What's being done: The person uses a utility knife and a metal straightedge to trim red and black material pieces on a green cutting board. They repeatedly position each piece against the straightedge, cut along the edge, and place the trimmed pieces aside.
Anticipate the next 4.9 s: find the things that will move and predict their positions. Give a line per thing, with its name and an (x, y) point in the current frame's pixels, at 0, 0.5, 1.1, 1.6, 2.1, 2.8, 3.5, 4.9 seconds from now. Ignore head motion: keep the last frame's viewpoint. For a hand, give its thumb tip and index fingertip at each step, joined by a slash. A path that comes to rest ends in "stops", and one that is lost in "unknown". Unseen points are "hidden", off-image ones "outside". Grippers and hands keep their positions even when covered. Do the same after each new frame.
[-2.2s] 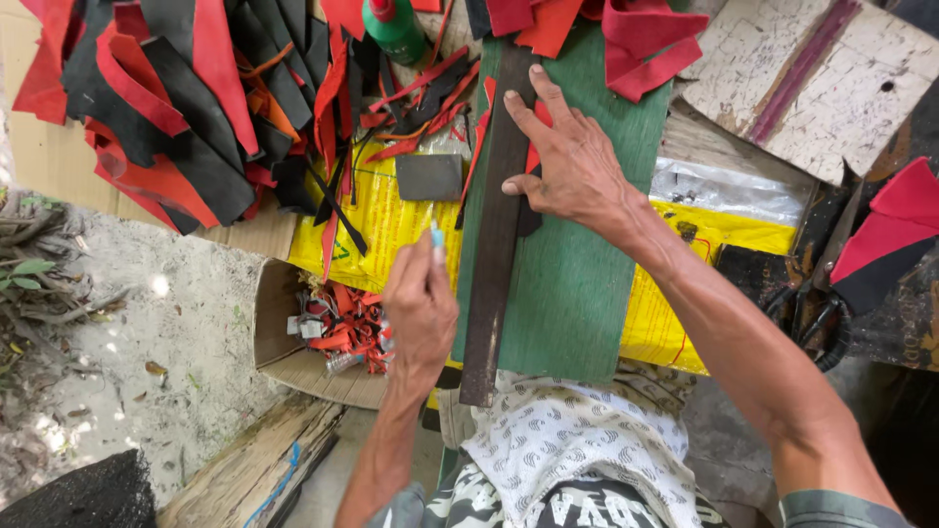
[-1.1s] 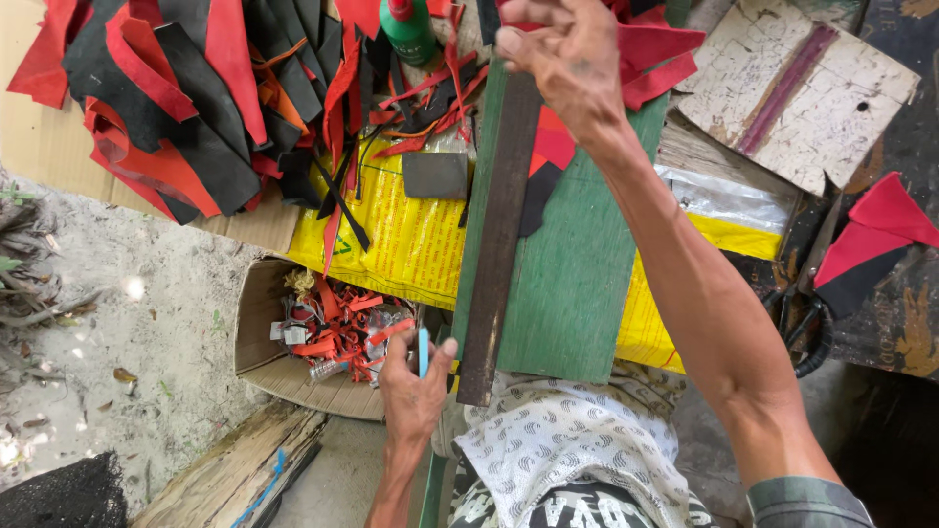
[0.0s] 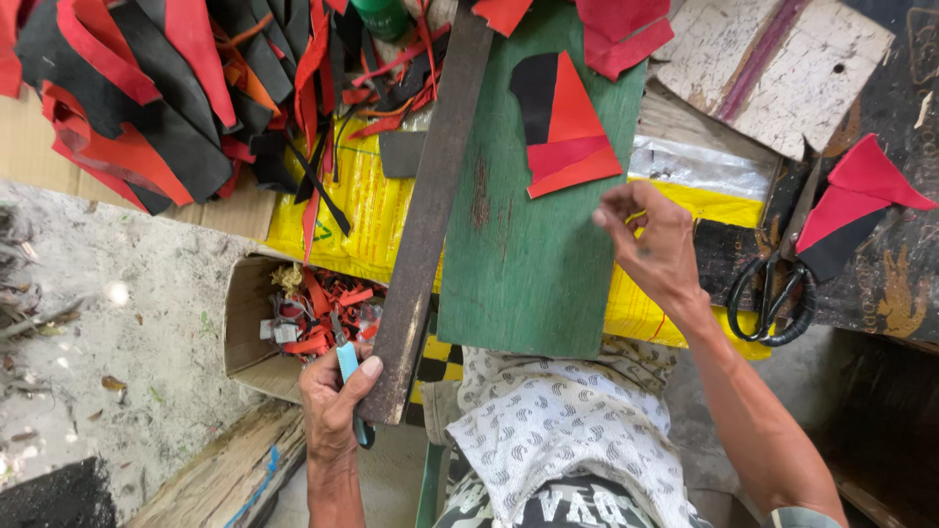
light blue utility knife: (349, 370) (349, 372) (383, 373) (401, 364) (398, 351) (402, 349) (370, 372) (416, 360)
dark metal straightedge: (433, 208) (432, 214) (453, 214) (459, 219) (440, 223) (444, 224) (448, 227) (478, 213)
red, orange and black patchwork piece: (562, 129) (540, 149) (501, 155) (650, 156) (787, 86) (786, 80) (537, 173) (505, 167)
left hand: (370, 367)/(372, 356) (372, 368)/(373, 357) (405, 361)/(410, 357) (422, 354)/(422, 355) (420, 336)/(418, 340) (424, 343)/(422, 343) (398, 371)/(401, 363) (438, 346)/(446, 352)
right hand: (595, 218)/(608, 201) (572, 167)/(587, 138) (523, 165)/(535, 139) (689, 173)/(692, 149) (786, 110)/(804, 86) (793, 112)/(809, 93) (564, 186)/(569, 157) (526, 179)/(533, 152)

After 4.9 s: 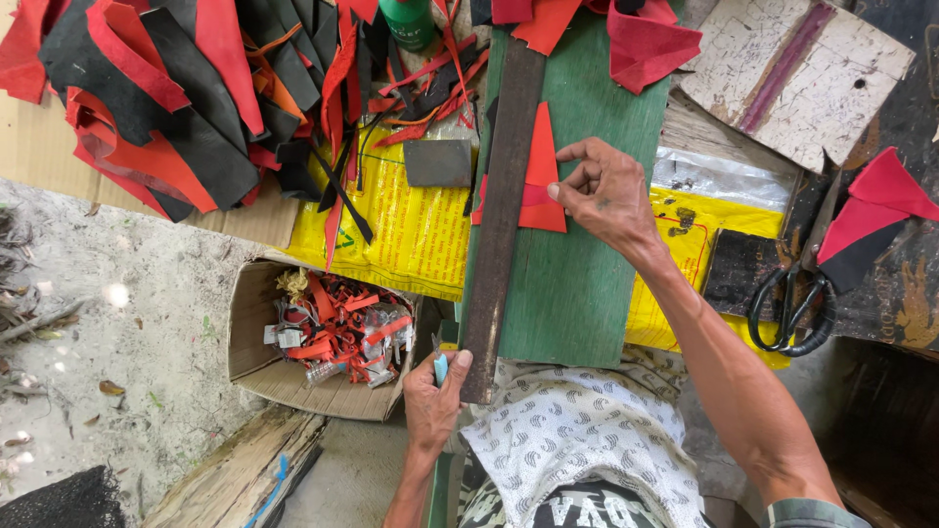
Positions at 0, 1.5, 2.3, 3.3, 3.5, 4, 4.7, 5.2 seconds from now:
right hand: (555, 187)/(562, 160) (537, 183)/(537, 133) (550, 154)/(552, 118) (558, 164)/(569, 138) (558, 163)/(570, 134) (554, 199)/(565, 161) stops

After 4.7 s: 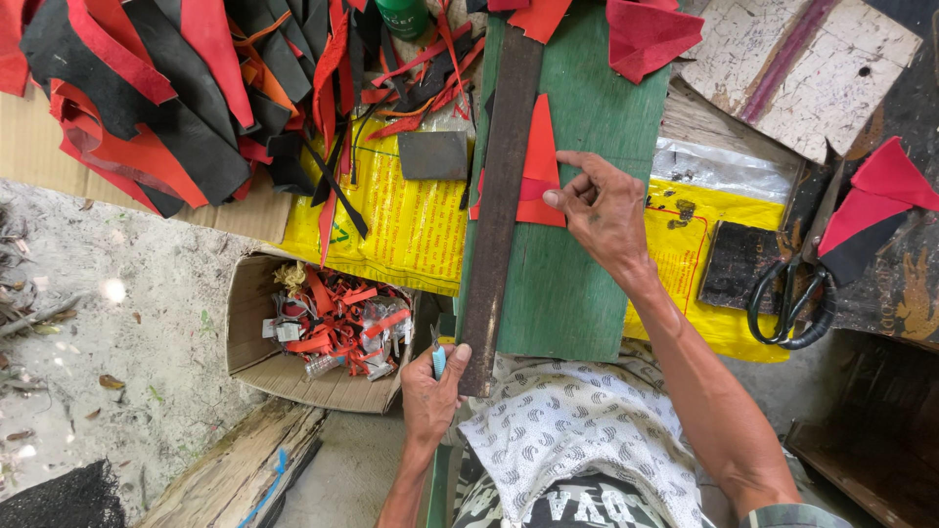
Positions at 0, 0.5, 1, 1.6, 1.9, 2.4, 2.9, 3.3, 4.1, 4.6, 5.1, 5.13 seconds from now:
light blue utility knife: (439, 359) (438, 360) (440, 358) (440, 359) (440, 358) (443, 356) (465, 179) (498, 105) (501, 101) (499, 125) (494, 153) (493, 154)
red, orange and black patchwork piece: (536, 170) (534, 170) (537, 169) (537, 170) (537, 169) (551, 128) stops
left hand: (464, 348)/(470, 356) (464, 348)/(468, 357) (464, 346)/(468, 354) (464, 346)/(468, 357) (465, 344)/(468, 356) (465, 346)/(469, 362) (473, 188)/(471, 169) (501, 109)/(499, 101) (503, 98)/(499, 114) (500, 127)/(494, 139) (496, 155)/(493, 163) (495, 157)/(492, 166)
right hand: (547, 192)/(559, 156) (544, 197)/(559, 157) (546, 196)/(561, 156) (548, 197)/(561, 157) (547, 194)/(561, 155) (499, 210)/(516, 102) (512, 209)/(522, 99) (524, 206)/(528, 86) stops

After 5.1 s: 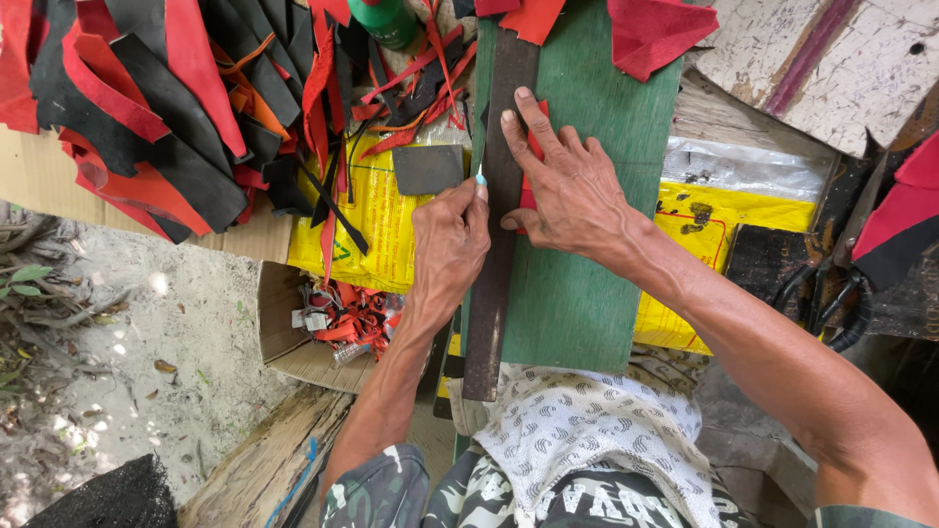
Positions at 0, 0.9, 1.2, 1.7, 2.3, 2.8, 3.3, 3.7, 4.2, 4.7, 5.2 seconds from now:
light blue utility knife: (480, 182) (474, 219) (471, 235) (466, 281) (481, 124) (487, 124) (483, 161) (480, 185) (476, 210) (472, 257) (471, 277)
left hand: (481, 186)/(479, 192) (474, 231)/(473, 234) (469, 247)/(470, 242) (464, 291)/(465, 282) (484, 126)/(491, 134) (484, 124)/(489, 150) (483, 162)/(483, 168) (479, 191)/(479, 196) (473, 220)/(473, 224) (468, 274)/(470, 262) (467, 285)/(466, 266)
right hand: (513, 231)/(512, 114) (503, 231)/(513, 115) (497, 231)/(510, 115) (495, 235)/(509, 119) (513, 226)/(515, 115) (511, 225)/(513, 109) (513, 228)/(513, 114) (510, 226)/(512, 111) (505, 227)/(513, 116) stops

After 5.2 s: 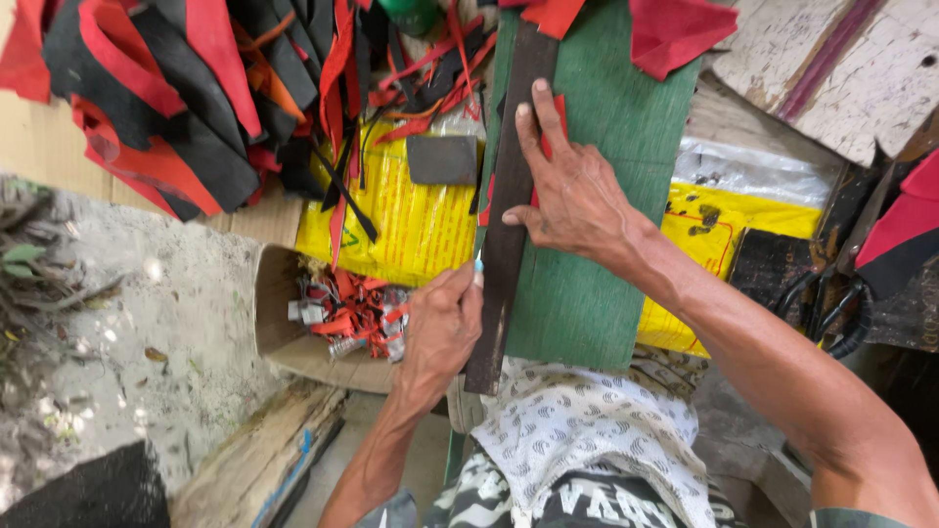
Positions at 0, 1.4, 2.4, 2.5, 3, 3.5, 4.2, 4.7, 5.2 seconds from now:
light blue utility knife: (478, 267) (503, 141) (489, 232) (488, 232) (483, 253) (508, 117) (509, 126) (501, 173) (495, 216)
left hand: (475, 275)/(474, 256) (503, 144)/(499, 157) (485, 238)/(486, 229) (483, 247)/(484, 240) (485, 256)/(486, 247) (510, 118)/(513, 139) (507, 128)/(502, 144) (500, 177)/(495, 188) (492, 221)/(494, 222)
right hand: (511, 223)/(529, 107) (523, 219)/(535, 103) (514, 220)/(531, 107) (514, 220)/(530, 106) (521, 219)/(531, 108) stops

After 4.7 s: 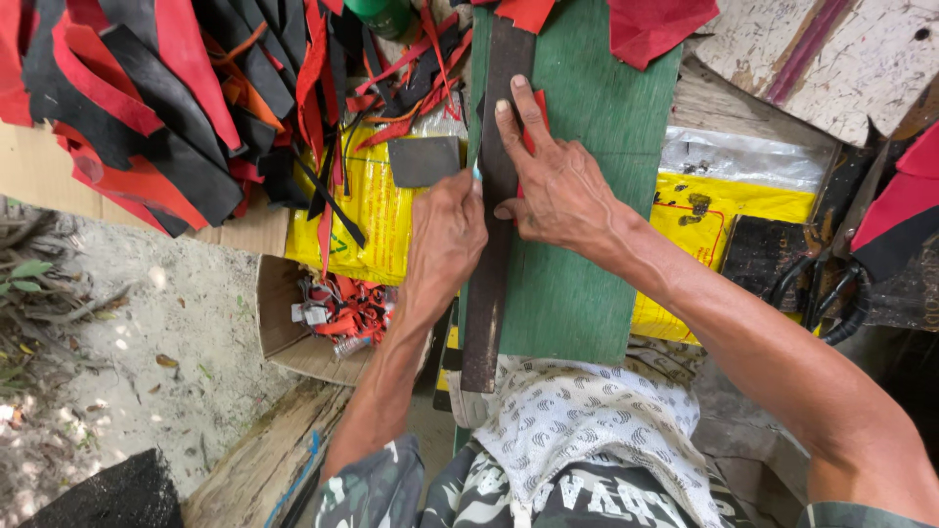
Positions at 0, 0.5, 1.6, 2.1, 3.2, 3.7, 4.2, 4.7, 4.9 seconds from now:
light blue utility knife: (477, 175) (473, 219) (480, 127) (482, 121) (477, 223) (446, 245) (423, 229) (426, 350) (444, 371)
thin red and black trimmed sliver: hidden hidden hidden hidden hidden (476, 212) (449, 193) (403, 256) (403, 256)
left hand: (475, 179)/(472, 190) (470, 224)/(472, 225) (480, 131)/(487, 143) (483, 120)/(485, 147) (475, 232)/(474, 224) (469, 245)/(444, 226) (435, 228)/(412, 203) (446, 346)/(432, 337) (471, 375)/(454, 375)
right hand: (506, 214)/(505, 100) (505, 217)/(505, 108) (511, 218)/(509, 102) (511, 220)/(510, 103) (509, 220)/(508, 107) (508, 221)/(512, 108) (511, 223)/(515, 110) (568, 197)/(580, 148) (557, 235)/(579, 184)

